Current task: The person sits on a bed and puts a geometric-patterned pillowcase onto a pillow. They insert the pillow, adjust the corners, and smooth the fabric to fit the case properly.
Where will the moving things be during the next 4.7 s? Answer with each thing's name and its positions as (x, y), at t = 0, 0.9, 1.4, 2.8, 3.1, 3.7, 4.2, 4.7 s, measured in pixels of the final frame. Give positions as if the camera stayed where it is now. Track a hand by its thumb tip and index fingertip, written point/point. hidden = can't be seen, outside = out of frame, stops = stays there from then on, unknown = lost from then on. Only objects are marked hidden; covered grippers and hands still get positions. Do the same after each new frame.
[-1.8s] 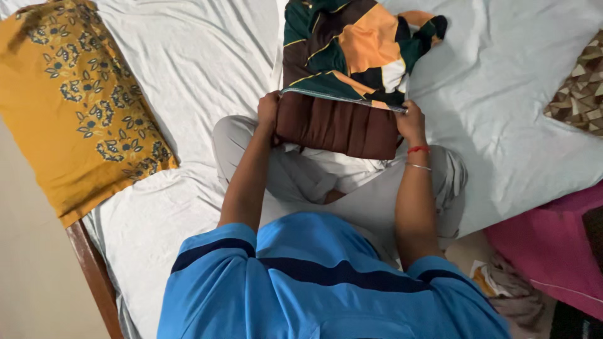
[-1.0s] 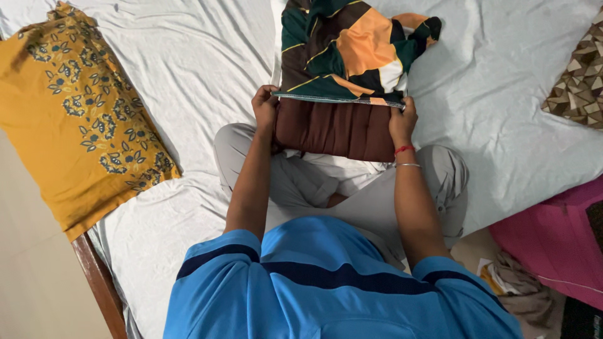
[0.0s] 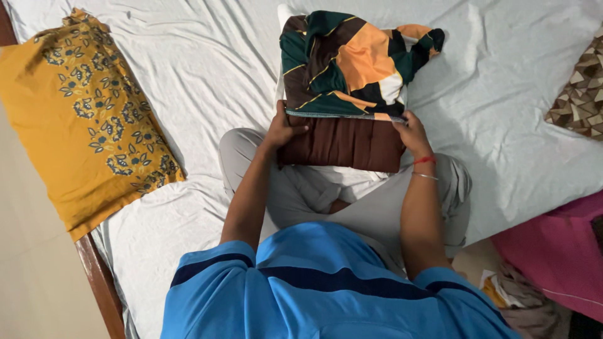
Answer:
brown cushion: (342, 125) (344, 132) (345, 130) (342, 87) (337, 83) (345, 105) (347, 112) (347, 113)
geometric-patterned pillowcase: (351, 66) (355, 74) (354, 71) (328, 48) (325, 47) (334, 61) (343, 65) (343, 59)
left hand: (306, 128)/(287, 101) (310, 140)/(290, 110) (291, 144)/(287, 114) (292, 110)/(280, 100) (278, 107)/(273, 97) (290, 129)/(288, 119) (274, 106)/(273, 100) (287, 108)/(286, 102)
right hand: (393, 121)/(398, 118) (391, 148)/(407, 141) (393, 152)/(403, 133) (386, 105)/(404, 87) (382, 108)/(394, 95) (393, 128)/(389, 113) (404, 136)/(417, 125) (354, 81)/(350, 70)

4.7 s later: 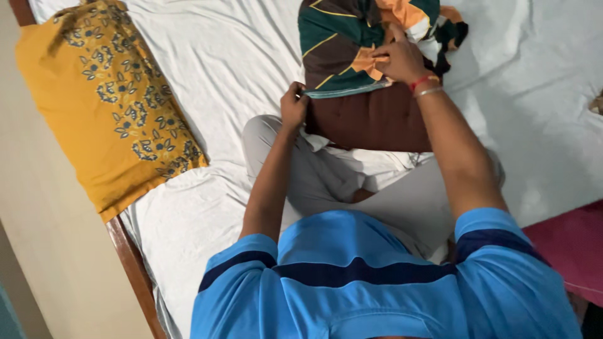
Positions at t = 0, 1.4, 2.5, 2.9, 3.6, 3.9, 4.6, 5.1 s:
brown cushion: (369, 102) (371, 94) (358, 106) (360, 105) (360, 104) (359, 104) (346, 100) (336, 93)
left hand: (305, 96)/(304, 90) (312, 88)/(306, 84) (292, 90)/(284, 92) (296, 93)/(288, 91) (300, 96)/(289, 86) (299, 96)/(288, 77) (388, 142)/(404, 123) (380, 107)/(385, 94)
right hand: (378, 67)/(375, 55) (440, 73)/(439, 70) (417, 139)/(423, 102) (404, 129)/(421, 106) (407, 124)/(425, 106) (420, 109)/(431, 104) (427, 83)/(429, 86) (412, 89)/(411, 92)

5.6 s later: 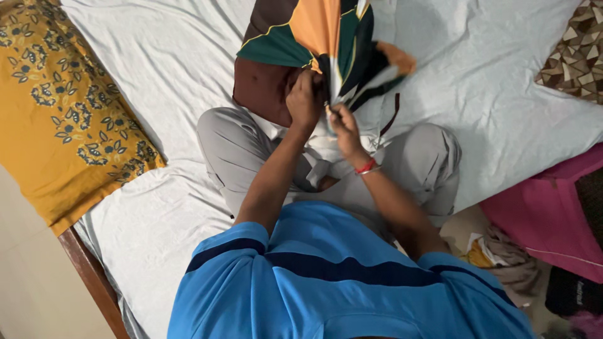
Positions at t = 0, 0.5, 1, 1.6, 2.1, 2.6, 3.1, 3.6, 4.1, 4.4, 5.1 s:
brown cushion: (278, 80) (286, 78) (296, 80) (284, 77) (301, 55) (307, 64) (288, 60) (302, 66) (296, 69) (288, 65) (288, 69)
geometric-patterned pillowcase: (325, 42) (324, 40) (323, 35) (322, 37) (358, 37) (360, 43) (347, 38) (353, 44) (346, 47) (348, 49) (351, 52)
left hand: (316, 86)/(314, 76) (315, 94)/(308, 76) (342, 121)/(337, 95) (329, 87)/(326, 83) (343, 85)/(340, 76) (350, 118)/(344, 106) (341, 92)/(337, 87) (351, 118)/(348, 106) (331, 107)/(332, 115) (318, 108)/(320, 114) (316, 123)/(319, 124)
right hand: (332, 114)/(330, 117) (367, 81)/(369, 85) (372, 78)/(368, 82) (356, 84)/(347, 91) (352, 96)/(346, 105) (360, 100)/(367, 109) (329, 119)/(335, 128) (397, 73)/(407, 67) (400, 61)/(401, 71) (421, 52)/(417, 70) (414, 58)/(402, 53)

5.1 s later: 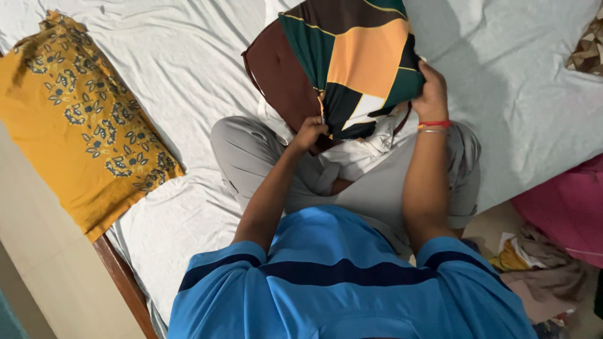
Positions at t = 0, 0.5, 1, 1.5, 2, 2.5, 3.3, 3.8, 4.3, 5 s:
brown cushion: (297, 80) (300, 75) (298, 74) (297, 74) (298, 76) (297, 77) (297, 78) (310, 80) (308, 80) (301, 74)
geometric-patterned pillowcase: (358, 58) (377, 57) (392, 50) (380, 57) (373, 62) (371, 58) (366, 57) (385, 49) (380, 51) (370, 48)
left hand: (328, 130)/(330, 132) (329, 133)/(331, 134) (328, 133)/(330, 134) (328, 133)/(330, 134) (329, 134)/(331, 135) (329, 128)/(331, 124) (309, 114)/(309, 113) (337, 143)/(326, 106) (337, 143)/(336, 106) (354, 97)/(351, 93)
right hand: (422, 60)/(410, 55) (448, 57)/(432, 50) (519, 67)/(506, 43) (475, 60)/(478, 49) (465, 77)/(477, 73) (356, 104)/(361, 99) (335, 127)/(336, 123) (368, 95)/(369, 96) (363, 99)/(364, 103) (337, 116)/(344, 120)

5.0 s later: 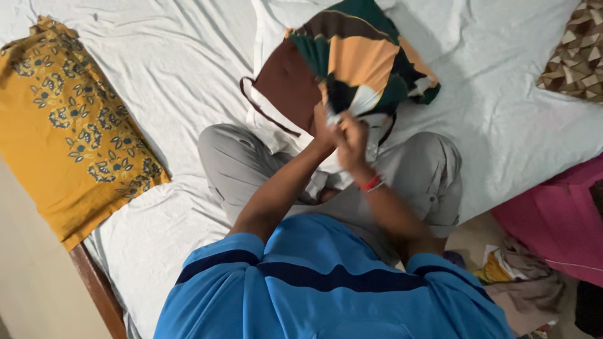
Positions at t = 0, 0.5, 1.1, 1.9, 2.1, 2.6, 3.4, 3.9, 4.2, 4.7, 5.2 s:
brown cushion: (297, 85) (313, 102) (323, 101) (330, 107) (330, 107) (327, 35) (320, 90) (318, 88) (298, 91) (319, 101) (326, 109)
geometric-patterned pillowcase: (363, 61) (371, 66) (376, 64) (383, 68) (380, 68) (363, 28) (385, 44) (383, 44) (368, 60) (384, 60) (386, 67)
left hand: (347, 108)/(344, 105) (354, 147)/(347, 128) (286, 90)/(262, 70) (292, 94)/(280, 84) (290, 93)/(279, 82) (279, 64)/(279, 71) (338, 145)/(346, 136) (340, 131)/(353, 117) (344, 128)/(349, 114) (333, 140)/(337, 131) (290, 107)/(279, 95)
right hand: (331, 125)/(338, 128) (373, 107)/(377, 119) (362, 109)/(373, 99) (404, 102)/(429, 93) (412, 98)/(427, 93) (396, 90)/(417, 72) (376, 109)/(392, 104) (389, 96)/(388, 101) (328, 128)/(322, 125) (397, 97)/(400, 99) (359, 115)/(373, 99)

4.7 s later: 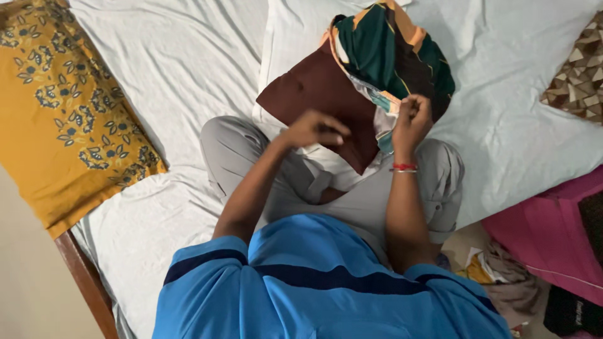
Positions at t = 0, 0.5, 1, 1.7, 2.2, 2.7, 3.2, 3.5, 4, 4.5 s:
brown cushion: (328, 99) (332, 107) (334, 105) (372, 73) (342, 112) (349, 112) (339, 110) (328, 124) (282, 107) (295, 111)
geometric-patterned pillowcase: (394, 61) (394, 69) (395, 67) (332, 23) (382, 64) (390, 64) (380, 58) (359, 63) (280, 33) (286, 40)
left hand: (340, 140)/(344, 131) (294, 102)/(282, 89) (295, 106)/(297, 88) (325, 125)/(329, 107) (342, 174)/(345, 156) (356, 180)/(363, 148) (358, 159)/(366, 133) (342, 124)/(343, 113) (330, 92)/(332, 74) (310, 103)/(312, 89)
right hand: (405, 100)/(406, 102) (363, 115)/(379, 100) (367, 112)/(384, 99) (402, 97)/(402, 86) (423, 106)/(428, 100) (428, 95)/(445, 86) (398, 96)/(401, 93) (367, 137)/(358, 119) (349, 140)/(344, 137) (373, 117)/(382, 113)

